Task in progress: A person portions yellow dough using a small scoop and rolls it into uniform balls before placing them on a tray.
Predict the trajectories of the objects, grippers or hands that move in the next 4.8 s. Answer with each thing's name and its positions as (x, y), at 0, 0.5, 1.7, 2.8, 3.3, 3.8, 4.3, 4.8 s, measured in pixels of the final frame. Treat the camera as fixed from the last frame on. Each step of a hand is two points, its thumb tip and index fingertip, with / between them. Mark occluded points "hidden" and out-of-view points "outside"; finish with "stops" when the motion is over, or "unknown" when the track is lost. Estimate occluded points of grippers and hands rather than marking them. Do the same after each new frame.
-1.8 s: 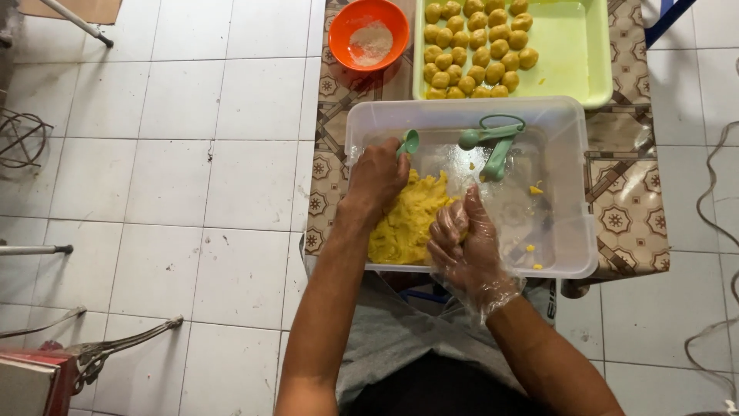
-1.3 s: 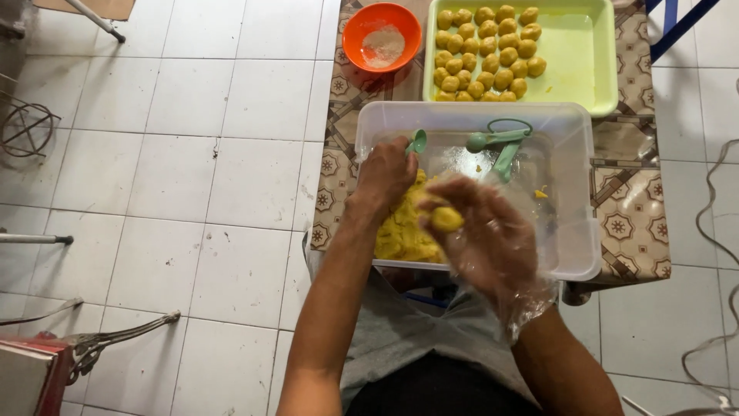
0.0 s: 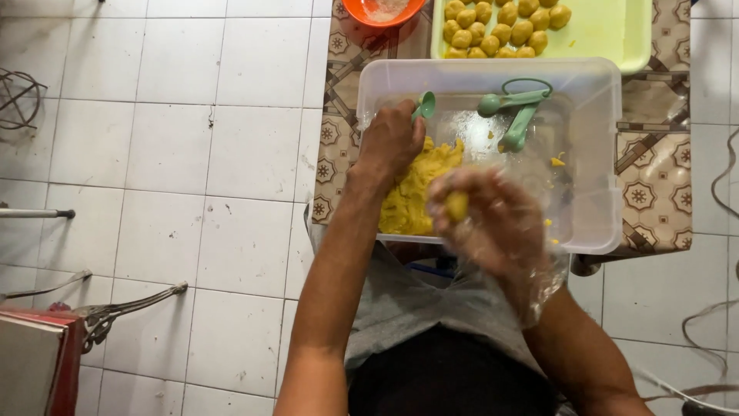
small green measuring scoop: (425, 105) (440, 113) (433, 106) stops
yellow dough ball: (456, 207) hidden (479, 188) (514, 164) (492, 195) (511, 173) (473, 189) (485, 170)
right hand: (480, 179)/(451, 185) (458, 112)/(457, 106) (497, 135)/(486, 175) (537, 135)/(510, 128) (508, 142)/(504, 178) (523, 164)/(501, 161) (484, 166)/(469, 165) (503, 158)/(463, 153)

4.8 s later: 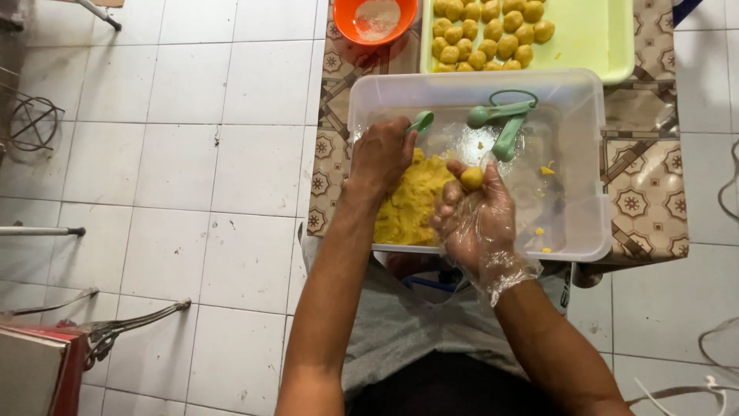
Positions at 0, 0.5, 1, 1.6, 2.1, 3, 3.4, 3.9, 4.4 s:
yellow dough ball: (471, 178) (461, 205) (454, 184) (438, 193) (481, 203) (469, 185) (500, 140) (538, 87) (575, 34)
right hand: (488, 166)/(449, 162) (460, 180)/(451, 162) (478, 169)/(451, 159) (465, 176)/(438, 168) (499, 177)/(471, 163) (496, 172)/(473, 160) (514, 150)/(517, 190) outside outside/(587, 1)

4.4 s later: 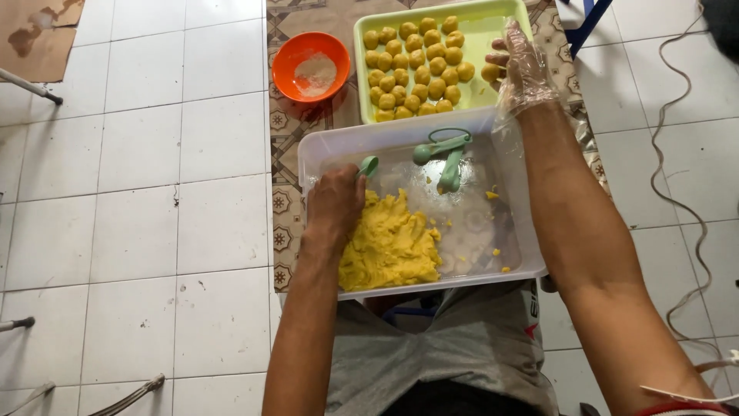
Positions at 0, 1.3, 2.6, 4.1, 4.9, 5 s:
small green measuring scoop: (367, 166) (360, 158) (339, 218) (327, 180) (350, 183) (352, 184)
yellow dough ball: (491, 73) hidden hidden (461, 103) stops
left hand: (365, 178)/(357, 186) (359, 168)/(353, 176) (451, 231)/(448, 232) (331, 168)/(334, 167) (344, 177)/(348, 174) (346, 180)/(349, 177)
right hand: (512, 17)/(495, 44) (401, 85)/(404, 76) (406, 108)/(358, 101) (361, 211)/(378, 198) (385, 204)/(385, 204) (386, 202)/(384, 200)

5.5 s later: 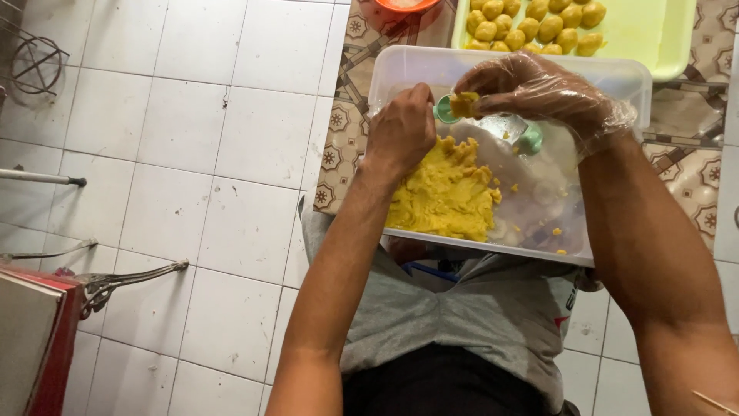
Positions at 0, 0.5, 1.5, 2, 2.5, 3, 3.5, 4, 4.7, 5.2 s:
small portion of yellow dough: (464, 105) (448, 111) (447, 122) (449, 121) (450, 113) (448, 117) (449, 114) (448, 114) (448, 124) (443, 104)
left hand: (425, 109)/(426, 109) (430, 104)/(426, 108) (428, 100)/(431, 104) (430, 102)/(428, 107) (429, 98)/(430, 102) (430, 99)/(429, 102) (430, 98)/(428, 101) (429, 96)/(428, 100) (433, 99)/(431, 100) (423, 88)/(424, 91)
right hand: (470, 112)/(454, 95) (454, 102)/(456, 85) (442, 112)/(435, 115) (440, 113)/(432, 113) (442, 123)/(443, 113) (446, 108)/(446, 107) (439, 115)/(448, 111) (443, 96)/(444, 94) (437, 109)/(434, 89) (447, 93)/(449, 70)

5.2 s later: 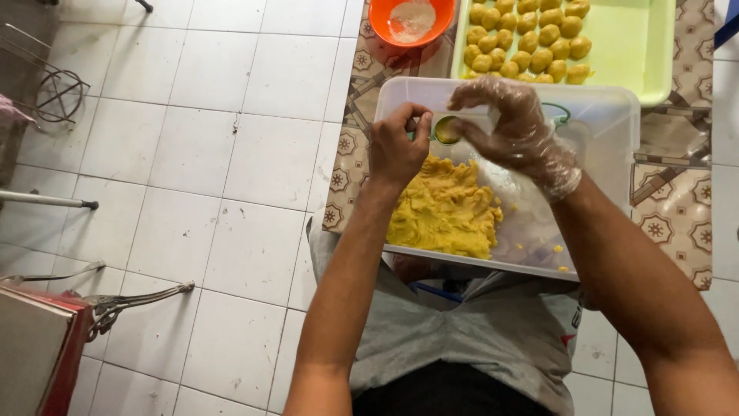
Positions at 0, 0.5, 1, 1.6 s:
small green measuring scoop: (445, 131) (420, 127) (433, 121) (438, 120)
right hand: (451, 121)/(451, 101) (435, 116)/(429, 113) (433, 118)/(436, 114) (440, 117)/(435, 104)

